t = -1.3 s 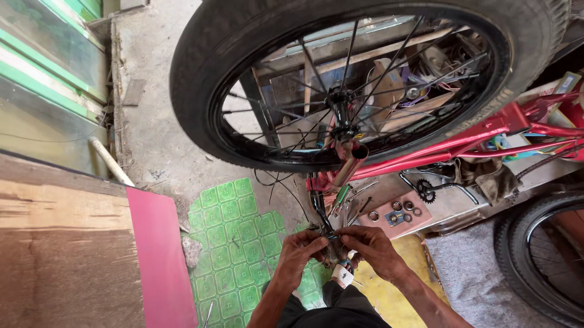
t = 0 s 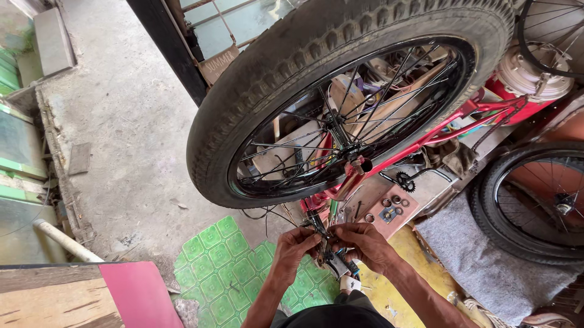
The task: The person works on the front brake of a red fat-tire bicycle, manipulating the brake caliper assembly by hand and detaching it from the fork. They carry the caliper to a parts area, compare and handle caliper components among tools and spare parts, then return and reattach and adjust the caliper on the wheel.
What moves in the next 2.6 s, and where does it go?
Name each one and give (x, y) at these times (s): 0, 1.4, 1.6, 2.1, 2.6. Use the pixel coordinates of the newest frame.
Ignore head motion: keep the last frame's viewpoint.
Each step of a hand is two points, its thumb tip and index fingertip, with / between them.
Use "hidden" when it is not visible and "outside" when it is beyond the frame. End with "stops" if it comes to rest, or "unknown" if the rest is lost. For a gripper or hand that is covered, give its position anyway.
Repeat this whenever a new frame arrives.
right hand: (335, 227)/(325, 228) (337, 238)/(334, 235) (340, 234)/(335, 236) stops

